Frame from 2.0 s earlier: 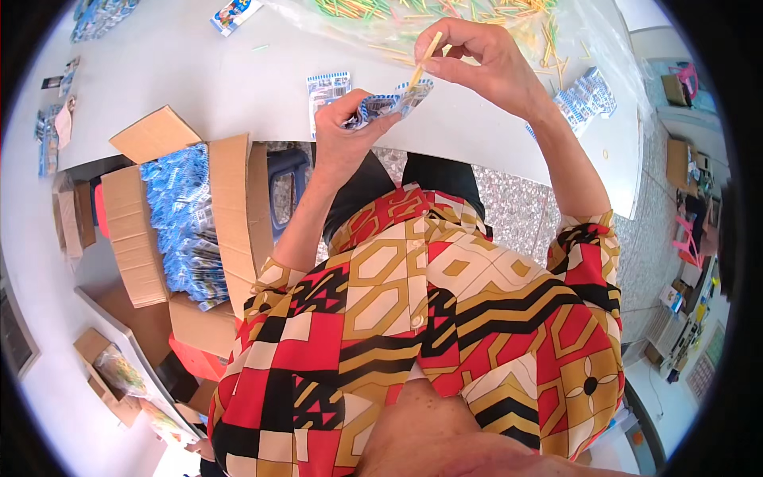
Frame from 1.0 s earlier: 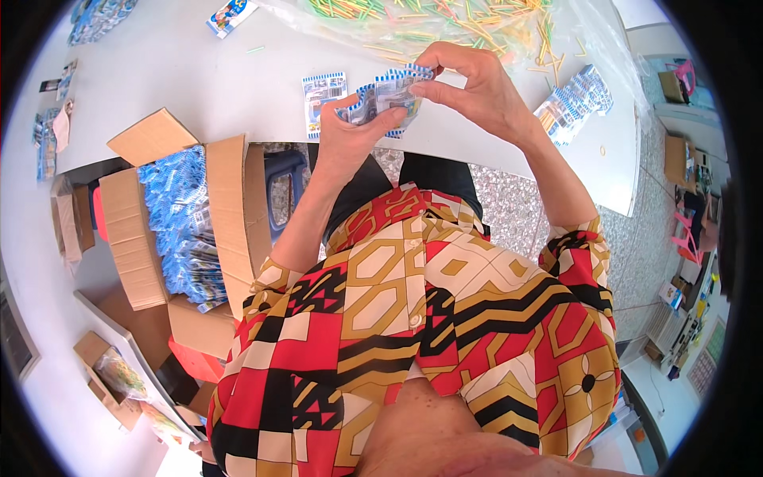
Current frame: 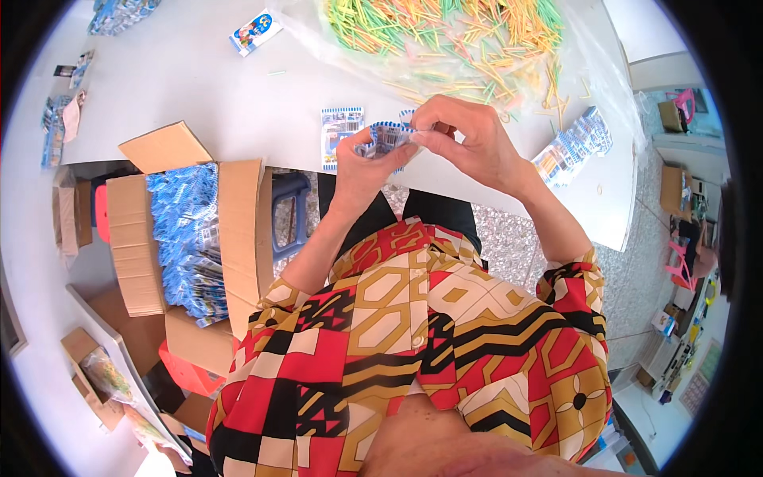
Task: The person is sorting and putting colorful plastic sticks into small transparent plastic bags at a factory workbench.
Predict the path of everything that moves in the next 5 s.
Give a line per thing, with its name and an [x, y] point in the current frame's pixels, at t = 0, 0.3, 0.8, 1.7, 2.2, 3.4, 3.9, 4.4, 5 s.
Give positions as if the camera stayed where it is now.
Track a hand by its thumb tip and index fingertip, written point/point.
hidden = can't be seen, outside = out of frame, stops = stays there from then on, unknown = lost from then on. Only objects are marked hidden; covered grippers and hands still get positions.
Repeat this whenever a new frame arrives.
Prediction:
stack of blue-edged plastic bags: [381, 138] [351, 134] [333, 138] [345, 136] [363, 131] [396, 137] [399, 139] [398, 148] [401, 141]
blue-edged plastic bag: [407, 129] [376, 117] [353, 118] [374, 119] [400, 114] [431, 134] [441, 140] [441, 150] [427, 134]
bunch of green and orange sticks: hidden hidden hidden [405, 36] [424, 41] [465, 103] [453, 103] stops
left hand: [409, 147]/[407, 138] [380, 140]/[373, 133] [362, 141]/[356, 129] [379, 142]/[370, 131] [391, 136]/[385, 129] [417, 149]/[408, 141] [423, 151]/[412, 144] [419, 156]/[410, 145] [423, 155]/[420, 141]
right hand: [420, 140]/[422, 134] [390, 44]/[391, 42] [359, 35]/[359, 37] [402, 40]/[408, 44] [436, 31]/[442, 35] [454, 118]/[448, 111] [442, 124]/[439, 116] [448, 123]/[456, 117] [445, 121]/[442, 104]

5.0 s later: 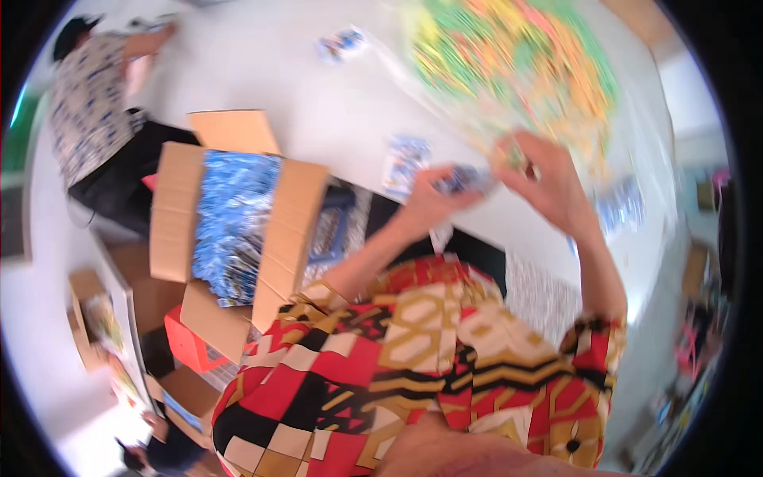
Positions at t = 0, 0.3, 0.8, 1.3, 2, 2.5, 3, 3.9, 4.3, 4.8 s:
stack of blue-edged plastic bags: [459, 180] [472, 176] [475, 167] [470, 176] [476, 174] [452, 169] [454, 173] [460, 186] [451, 179] [439, 174]
blue-edged plastic bag: [486, 179] [490, 172] [511, 163] [552, 191] [581, 229] [566, 233] [570, 232] [587, 238] stops
left hand: [476, 197]/[476, 184] [487, 192]/[486, 179] [492, 184]/[490, 168] [490, 194]/[487, 185] [490, 186]/[494, 181] [473, 184]/[473, 182] [477, 186]/[477, 180] [474, 198]/[474, 193] [464, 193]/[467, 179] [451, 190]/[447, 179]
right hand: [503, 171]/[503, 155] [510, 161]/[495, 153] [530, 165]/[514, 143] [569, 198]/[557, 194] [601, 226]/[593, 236] [581, 231]/[585, 225] [581, 232]/[587, 228] [476, 189]/[479, 188] [477, 181]/[476, 176] [462, 179]/[469, 176]

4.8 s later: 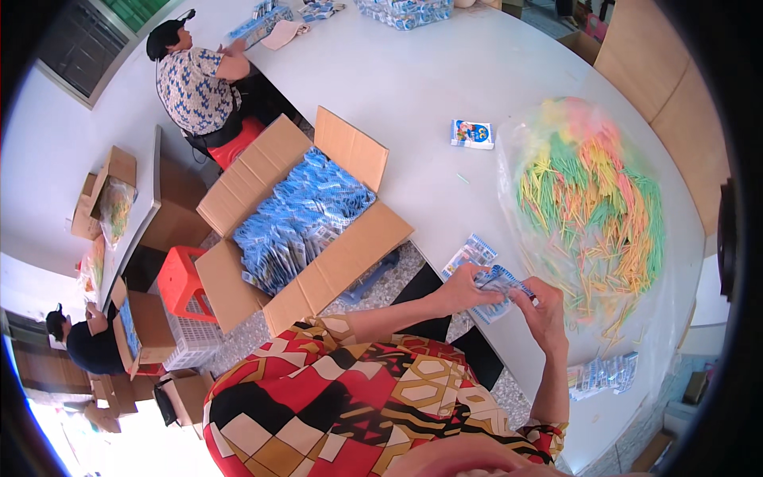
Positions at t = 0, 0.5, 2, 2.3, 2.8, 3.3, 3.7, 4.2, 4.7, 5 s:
stack of blue-edged plastic bags: [498, 283] [494, 287] [495, 284] [494, 280] [498, 285] [500, 289] [492, 282] [480, 267] stops
left hand: [501, 299]/[502, 289] [497, 305]/[500, 295] [498, 299]/[497, 288] [499, 300]/[499, 289] [500, 303]/[502, 294] [503, 309]/[504, 299] [496, 296]/[499, 289] [490, 284]/[491, 270] stops
right hand: [513, 295]/[519, 295] [514, 297]/[517, 291] [521, 302]/[526, 292] [522, 313]/[521, 303] [514, 314]/[518, 308] [515, 309]/[519, 303] [508, 305]/[513, 299] [553, 218]/[555, 216] [539, 194]/[540, 194] [545, 192]/[550, 185]

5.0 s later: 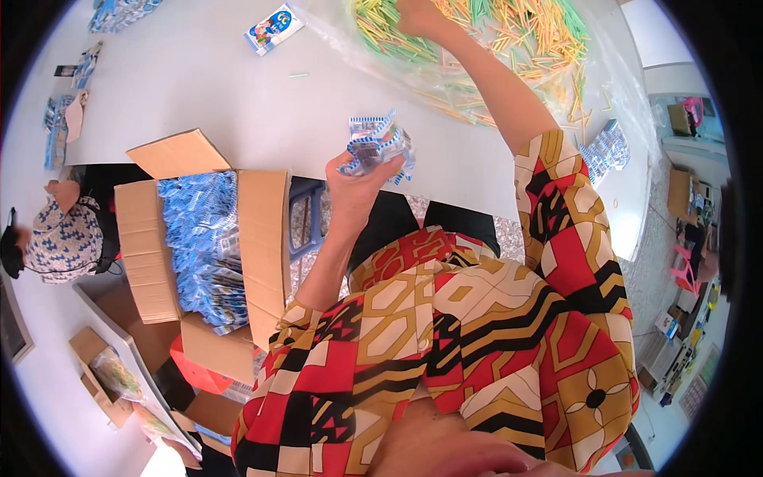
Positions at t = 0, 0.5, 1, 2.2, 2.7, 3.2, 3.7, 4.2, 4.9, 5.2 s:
stack of blue-edged plastic bags: [374, 151] [376, 147] [363, 143] [403, 133] [405, 120] [403, 114] [410, 124] [410, 129] [405, 125] [399, 123]
blue-edged plastic bag: [397, 142] [403, 140] [394, 137] [448, 141] [439, 115] [437, 105] [449, 118] [451, 125] [466, 131] [508, 133]
bunch of green sticks: hidden [429, 19] hidden [452, 105] [435, 102] [433, 91] [445, 111] [445, 113] [453, 128] [490, 134]
left hand: [397, 162]/[388, 144] [400, 159]/[390, 141] [392, 150]/[384, 136] [420, 143]/[414, 133] [428, 132]/[421, 120] [422, 124]/[414, 116] [421, 131]/[414, 123] [421, 133]/[415, 125] [441, 145]/[436, 129] [434, 133]/[430, 129]
right hand: [396, 20]/[396, 10] [421, 31]/[428, 26] [435, 38]/[436, 31] [442, 114]/[439, 104] [451, 81]/[436, 71] [476, 77]/[454, 44] [477, 98]/[443, 77] [473, 105]/[448, 82] [481, 121]/[470, 110] [517, 129]/[513, 120]

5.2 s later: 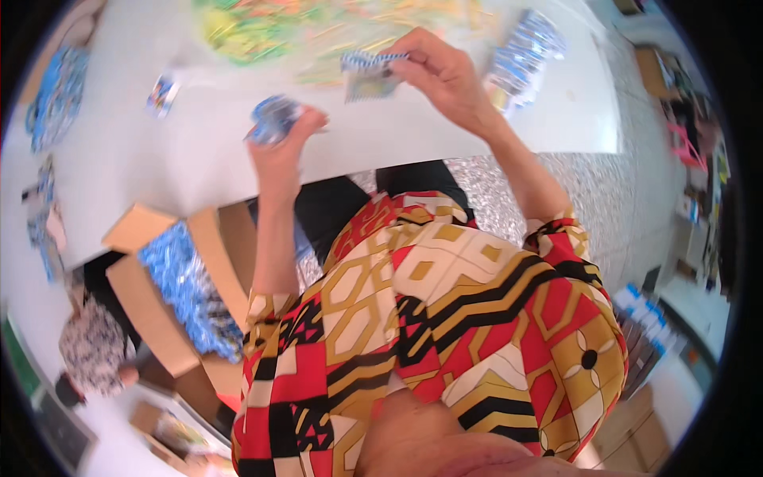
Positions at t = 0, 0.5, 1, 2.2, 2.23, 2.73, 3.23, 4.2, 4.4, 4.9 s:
stack of blue-edged plastic bags: [275, 120] [325, 115] [334, 111] [305, 135] [304, 135] [312, 135] [306, 131] [302, 133] [306, 136] [259, 155]
blue-edged plastic bag: [373, 75] [487, 99] [463, 106] stops
blue-edged plastic bag: hidden hidden hidden [343, 127] [342, 127] [341, 125] [330, 133] [324, 133] [323, 133] [276, 135]
bunch of green sticks: [376, 83] [479, 100] hidden hidden hidden hidden hidden hidden hidden hidden
left hand: [313, 112]/[310, 110] [344, 110]/[352, 102] [357, 115]/[354, 103] [349, 136]/[339, 115] [350, 137]/[340, 116] [339, 136]/[330, 124] [334, 135]/[318, 120] [334, 138]/[318, 120] [333, 137]/[321, 122] [282, 142]/[270, 131]
right hand: [402, 64]/[395, 56] [501, 92]/[503, 84] [411, 85]/[409, 65] [354, 112]/[352, 102] [353, 112]/[349, 102] [350, 114]/[326, 91] [349, 130]/[324, 120] [344, 122]/[334, 121] [333, 118]/[326, 117] [240, 4]/[244, 1]

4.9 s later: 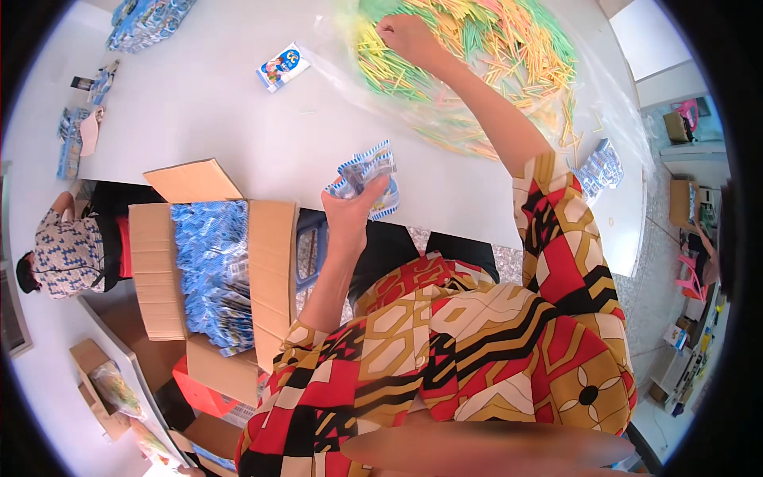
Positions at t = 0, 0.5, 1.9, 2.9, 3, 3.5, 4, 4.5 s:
stack of blue-edged plastic bags: [358, 180] [357, 180] [391, 165] [394, 166] [391, 165] [407, 170] [393, 168] [401, 163]
blue-edged plastic bag: [380, 171] [381, 172] [423, 162] [425, 178] [425, 177] [431, 176] [431, 174] [462, 182]
bunch of yellow sticks: hidden hidden [468, 133] [463, 163] [461, 165] [463, 156] [433, 146] [473, 168]
left hand: [385, 179]/[374, 164] [385, 180]/[375, 162] [417, 172]/[412, 159] [426, 177]/[417, 157] [425, 176]/[416, 156] [430, 184]/[425, 172] [434, 182]/[429, 161] [435, 180]/[428, 159]
right hand: [378, 33]/[381, 32] [371, 28]/[370, 25] [468, 130]/[464, 128] [460, 167]/[457, 159] [462, 174]/[459, 166] [457, 168]/[455, 160] [473, 146]/[458, 116] [499, 185]/[495, 179]

